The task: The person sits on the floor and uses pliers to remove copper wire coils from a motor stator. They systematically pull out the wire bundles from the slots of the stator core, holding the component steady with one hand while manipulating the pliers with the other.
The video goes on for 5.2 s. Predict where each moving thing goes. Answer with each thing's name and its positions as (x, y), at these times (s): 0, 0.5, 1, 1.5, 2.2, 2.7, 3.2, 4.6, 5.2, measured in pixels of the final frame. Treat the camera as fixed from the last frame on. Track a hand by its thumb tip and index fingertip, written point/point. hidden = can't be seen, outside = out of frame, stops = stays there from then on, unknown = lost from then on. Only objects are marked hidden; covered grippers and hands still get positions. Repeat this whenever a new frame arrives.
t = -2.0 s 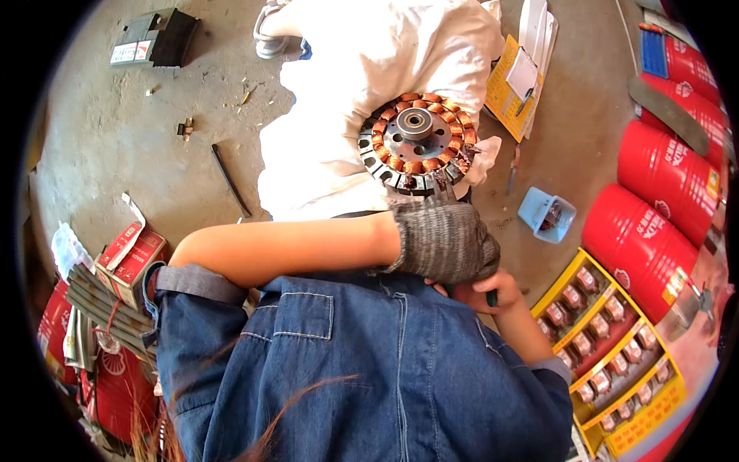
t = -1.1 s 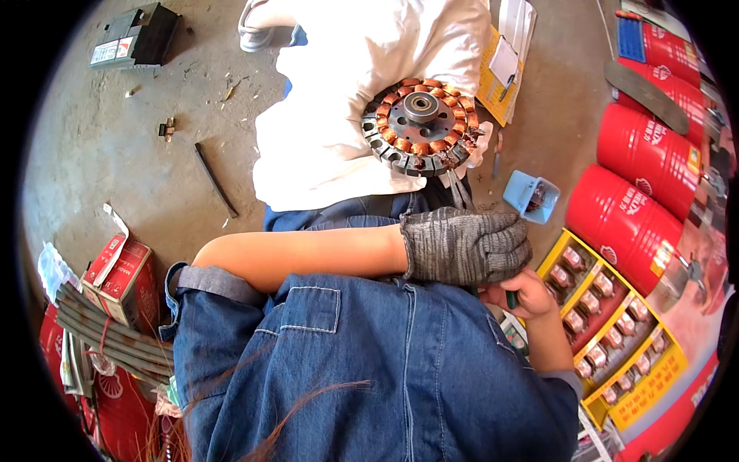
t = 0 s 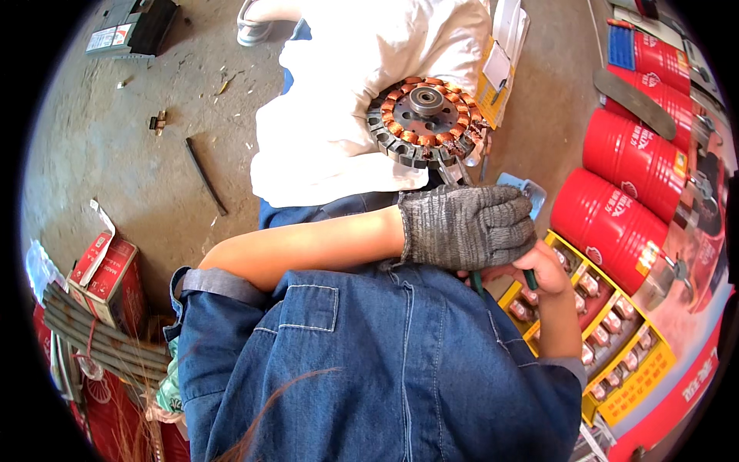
motor stator with copper coils: (424, 121) (424, 121) (424, 121) (424, 121) (424, 121) (424, 121) (422, 131) (397, 122) (397, 87)
green-handled needle-nose pliers: (458, 179) (474, 190) (469, 172) (462, 265) (459, 271) (453, 264) (443, 234) (468, 146) (475, 149)
left hand: (487, 263)/(524, 238) (490, 274)/(531, 253) (495, 246)/(527, 228) (480, 249)/(515, 228) (458, 247)/(470, 242) (442, 243)/(443, 238) (392, 149)/(439, 116) (391, 130)/(367, 96) (535, 89)/(502, 72)
right hand: (512, 260)/(476, 238) (513, 276)/(483, 256) (521, 255)/(487, 240) (507, 257)/(458, 249) (478, 254)/(431, 255) (480, 245)/(432, 252) (471, 284)/(408, 269) (463, 185)/(452, 166) (463, 180)/(456, 158)

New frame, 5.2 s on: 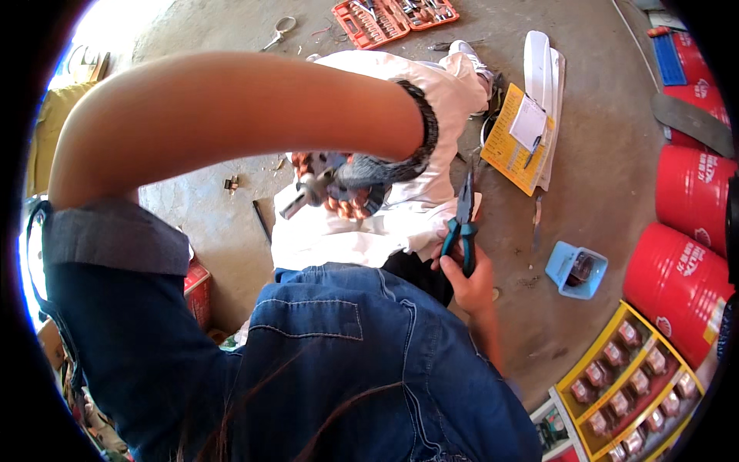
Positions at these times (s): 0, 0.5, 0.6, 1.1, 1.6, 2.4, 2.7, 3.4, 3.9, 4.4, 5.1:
motor stator with copper coils: (337, 182) (370, 153) (365, 146) (390, 144) (397, 140) (399, 143) (399, 143) (399, 146) (399, 147) (403, 148) (401, 136)
green-handled needle-nose pliers: (462, 224) (451, 231) (454, 226) (465, 208) (458, 236) (458, 238) (459, 236) (453, 241) (447, 241) (447, 240) (455, 221)
left hand: (488, 148)/(459, 138) (450, 102)/(442, 86) (434, 89)/(457, 54) (401, 170)/(395, 101) (406, 133)/(402, 98) (406, 138)/(405, 99) (413, 141)/(404, 99) (407, 150)/(403, 102) (408, 150)/(402, 104) (412, 156)/(407, 104) (413, 142)/(404, 96)
right hand: (444, 257)/(443, 234) (442, 267)/(441, 254) (445, 262)/(443, 246) (440, 242)/(464, 207) (459, 265)/(476, 229) (460, 271)/(474, 230) (457, 270)/(476, 229) (450, 257)/(462, 261) (460, 257)/(466, 265) (449, 259)/(462, 265) (468, 220)/(464, 236)

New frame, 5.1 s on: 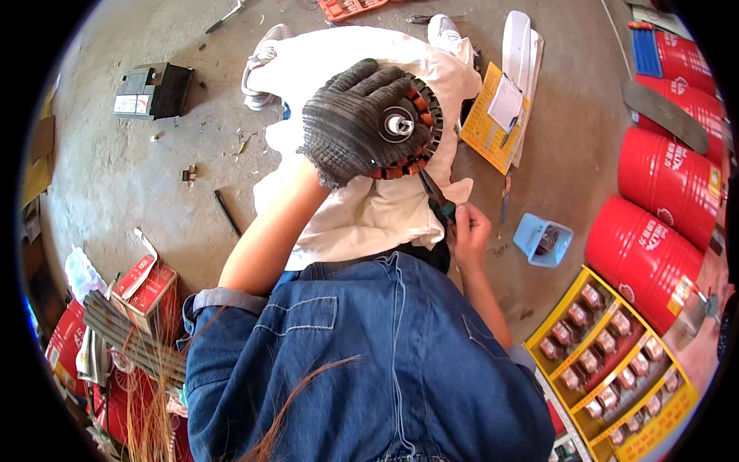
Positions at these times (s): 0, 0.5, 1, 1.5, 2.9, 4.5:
motor stator with copper coils: (400, 127) (423, 84) (417, 88) (405, 89) (409, 85) (420, 90)
green-handled needle-nose pliers: (441, 207) (467, 169) (457, 164) (440, 163) (452, 165) (454, 181)
left hand: (413, 134)/(405, 83) (446, 85)/(430, 43) (438, 90)/(422, 43) (407, 92)/(410, 41) (421, 86)/(415, 37) (429, 90)/(421, 40)
right hand: (456, 206)/(450, 221) (484, 187)/(485, 200) (472, 176)/(477, 197) (451, 169)/(455, 185) (449, 187)/(451, 159) (478, 200)/(441, 202)

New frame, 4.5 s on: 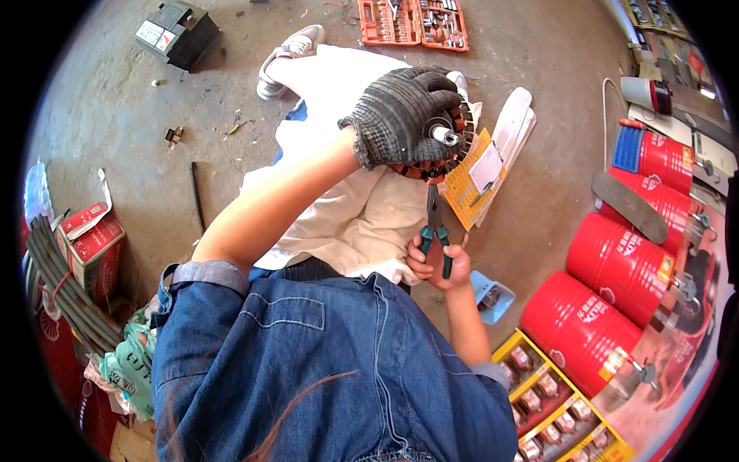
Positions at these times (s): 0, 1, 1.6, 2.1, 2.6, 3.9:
green-handled needle-nose pliers: (434, 225) (454, 238) (438, 222) (436, 213) (440, 210) (483, 214)
copper wire bundle: (435, 180) (440, 184) (439, 176) (436, 178) (439, 172) (449, 174)
left hand: (447, 142)/(456, 97) (460, 152)/(458, 121) (440, 134)/(461, 95) (447, 127)/(445, 97) (446, 127)/(444, 95) (447, 136)/(451, 105)
right hand: (452, 247)/(417, 240) (460, 249)/(441, 259) (435, 241)/(418, 235) (426, 211)/(432, 204) (431, 212)/(448, 205) (488, 250)/(489, 243)

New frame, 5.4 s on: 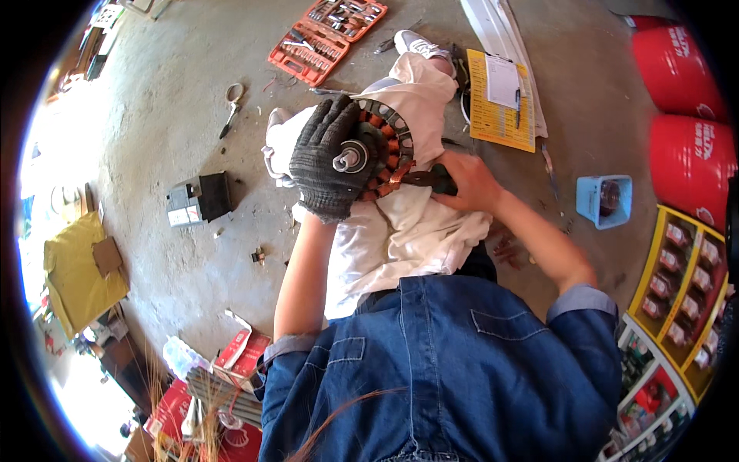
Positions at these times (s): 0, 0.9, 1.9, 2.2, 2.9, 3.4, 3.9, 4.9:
motor stator with copper coils: (369, 150) (387, 139) (400, 136) (390, 142) (361, 149) stops
green-handled needle-nose pliers: (435, 180) (429, 224) stops
copper wire bundle: (398, 174) (418, 179) (421, 168) (534, 140) (454, 204) (435, 250) (429, 264) (378, 215)
left hand: (366, 133)/(355, 106) (389, 140)/(367, 98) (397, 140)/(371, 96) (388, 138)/(364, 93) (410, 221)/(374, 172) (420, 269)/(441, 228) (410, 265)/(439, 244) (337, 207)/(369, 192)
right hand: (439, 194)/(440, 168) (418, 186)/(415, 173) (431, 168)/(439, 189) (566, 142)/(555, 184) (500, 207)/(482, 243) (477, 239)/(472, 284) (457, 272)/(449, 296) (410, 169)/(413, 153)

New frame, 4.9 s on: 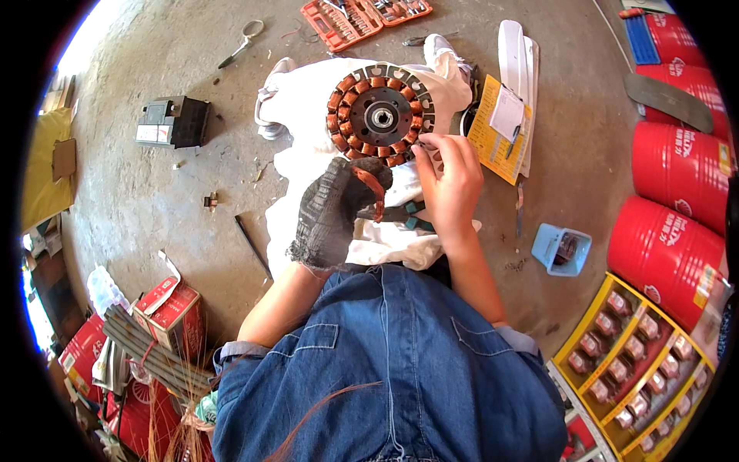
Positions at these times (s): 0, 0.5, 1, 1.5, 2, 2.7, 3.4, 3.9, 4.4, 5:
copper wire bundle: (372, 186) (391, 182) (381, 186) (401, 210) (402, 216) (405, 198) (431, 199) (433, 194) (487, 244) (447, 261)
left hand: (336, 163)/(368, 161) (352, 159)/(384, 155) (393, 187)/(415, 170) (423, 232)/(441, 204) (421, 247)/(444, 219) (416, 209)/(436, 188) (392, 181)/(421, 175) (419, 217)/(424, 190) (393, 210)/(403, 200) (386, 208)/(394, 204)
right hand: (416, 153)/(427, 139) (444, 187)/(448, 175) (405, 228)/(386, 223) (399, 247)/(396, 221) (403, 245)/(413, 217) (400, 235)/(396, 222) (427, 216)/(431, 204) (433, 213)/(441, 202) (485, 243)/(479, 242) (442, 267)/(447, 266)

